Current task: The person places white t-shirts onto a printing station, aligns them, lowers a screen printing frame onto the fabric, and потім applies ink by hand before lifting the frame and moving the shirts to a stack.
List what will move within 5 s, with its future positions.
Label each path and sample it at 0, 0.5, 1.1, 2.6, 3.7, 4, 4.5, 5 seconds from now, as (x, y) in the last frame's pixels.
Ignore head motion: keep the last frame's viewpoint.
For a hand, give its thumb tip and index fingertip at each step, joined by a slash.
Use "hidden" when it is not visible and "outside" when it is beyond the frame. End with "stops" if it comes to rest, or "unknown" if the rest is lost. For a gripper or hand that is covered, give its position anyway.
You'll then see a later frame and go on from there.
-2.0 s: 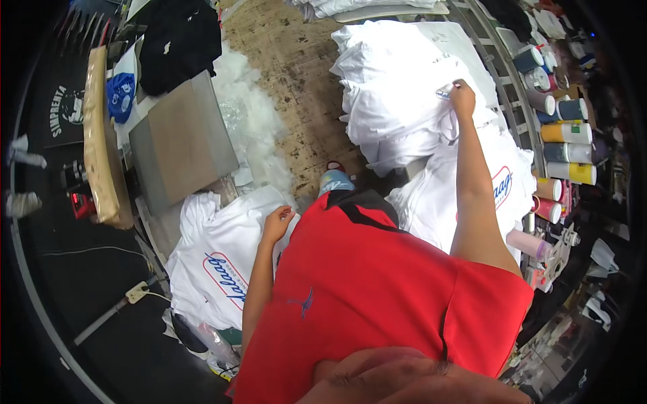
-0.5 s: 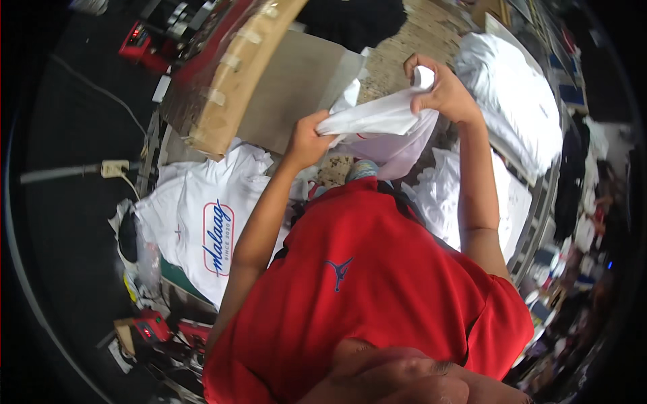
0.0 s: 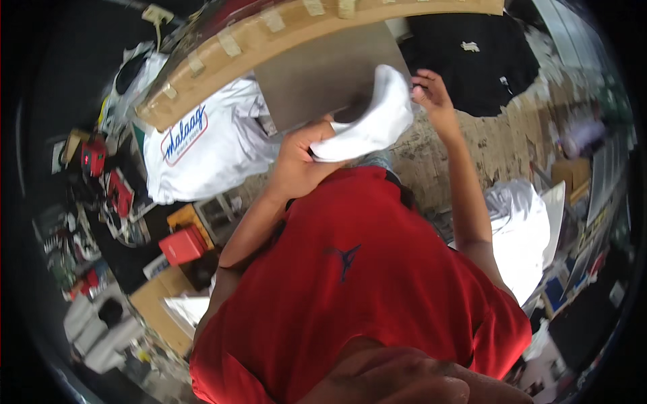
white t-shirt with Malaag logo: (369, 126) (341, 126) (363, 110) (343, 97) (340, 99) (342, 103) stops
left hand: (350, 157)/(330, 155) (309, 152)/(300, 142) (286, 129)/(277, 134) (334, 109)/(317, 89) (257, 107)/(247, 109) (263, 108)/(256, 109) (260, 111)/(256, 108) (261, 115)/(257, 111)
right hand: (413, 91)/(418, 73) (392, 106)/(400, 103) (453, 61)/(454, 59) (359, 88)/(352, 72) (406, 48)/(410, 42) (411, 50)/(407, 45) (412, 56)/(412, 49) (414, 60)/(414, 53)

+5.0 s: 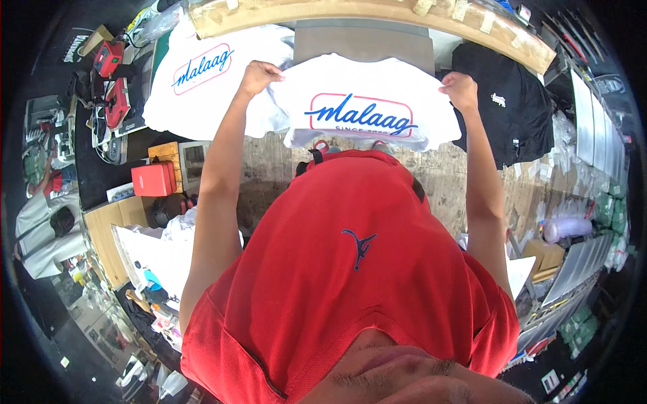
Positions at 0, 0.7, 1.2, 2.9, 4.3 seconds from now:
white t-shirt with Malaag logo: (364, 103) (359, 128) (355, 148) (365, 127) (359, 97)
left hand: (282, 80)/(278, 75) (284, 134)/(289, 127) (244, 154)/(249, 149) (241, 123)/(242, 118) (352, 57)/(337, 42)
right hand: (442, 89)/(445, 83) (438, 133)/(440, 128) (471, 161)/(465, 149) (489, 128)/(489, 124) (373, 62)/(384, 49)

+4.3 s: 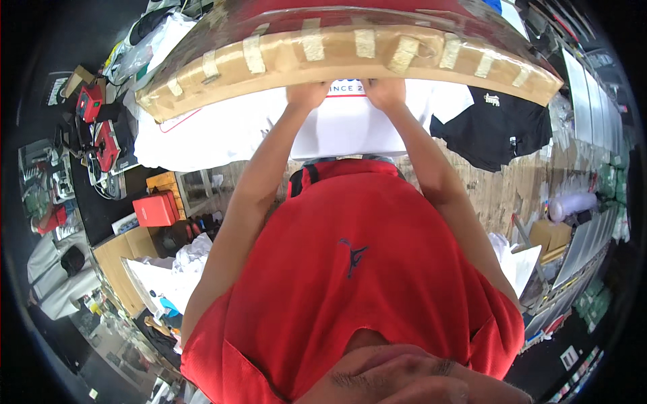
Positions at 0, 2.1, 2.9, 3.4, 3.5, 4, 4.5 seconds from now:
white t-shirt with Malaag logo: (349, 116) (446, 92) stops
red heat press lid with handle: (352, 35) hidden (347, 64) (353, 67) (353, 67) (347, 67) (348, 61)

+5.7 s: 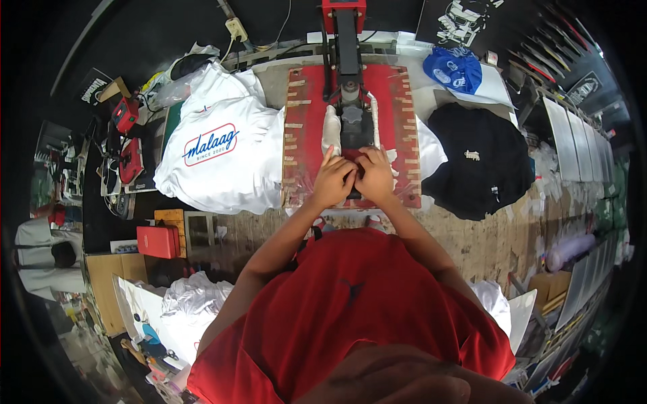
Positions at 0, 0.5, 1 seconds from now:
left hand: (354, 172)/(354, 169) (170, 392)/(174, 381) outside

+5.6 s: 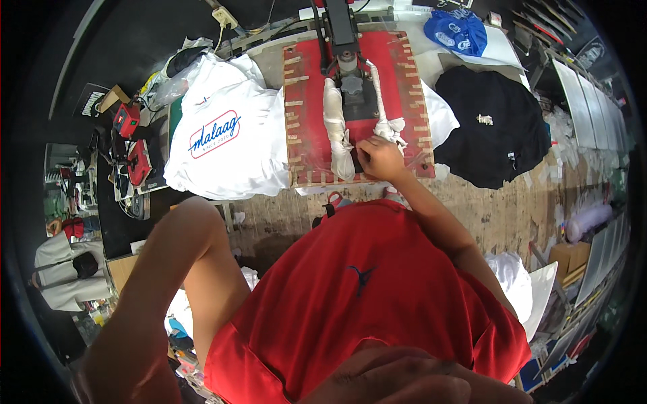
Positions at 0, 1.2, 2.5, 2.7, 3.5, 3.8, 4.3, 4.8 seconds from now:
white t-shirt with Malaag logo: (440, 116) (440, 116) (360, 178) (360, 179) (361, 178) (361, 165) (356, 169) (246, 200)
red heat press lid with handle: (357, 109) (349, 111) (358, 41) stops
right hand: (361, 151)/(363, 149) (334, 168)/(357, 161) (426, 158)/(426, 150) (439, 164)/(434, 156) (426, 147)/(428, 137) (421, 112)/(422, 102) (425, 153)/(426, 147) (310, 153)/(302, 150)

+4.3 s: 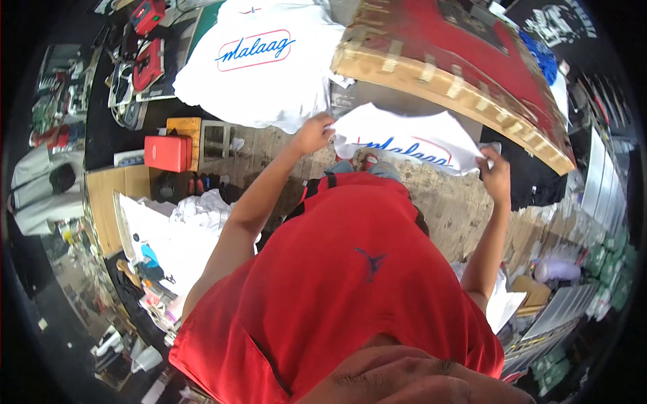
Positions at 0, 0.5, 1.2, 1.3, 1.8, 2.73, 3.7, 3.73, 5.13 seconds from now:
white t-shirt with Malaag logo: (404, 141) (288, 136) (217, 92) (227, 73) (258, 58) (248, 52) stops
left hand: (330, 130)/(333, 121) (199, 145)/(197, 142) (155, 95)/(156, 96) (166, 63)/(167, 65) (207, 85)/(214, 74) (122, 73)/(120, 70) (83, 105)/(92, 97) (82, 109)/(88, 102) (309, 134)/(316, 134)
right hand: (478, 157)/(481, 153) (380, 110)/(373, 104) (329, 46)/(331, 43) (327, 15)/(331, 11) (340, 15)/(340, 11) (292, 56)/(294, 53) (301, 104)/(309, 101) (302, 109)/(311, 107) (311, 300)/(307, 304)

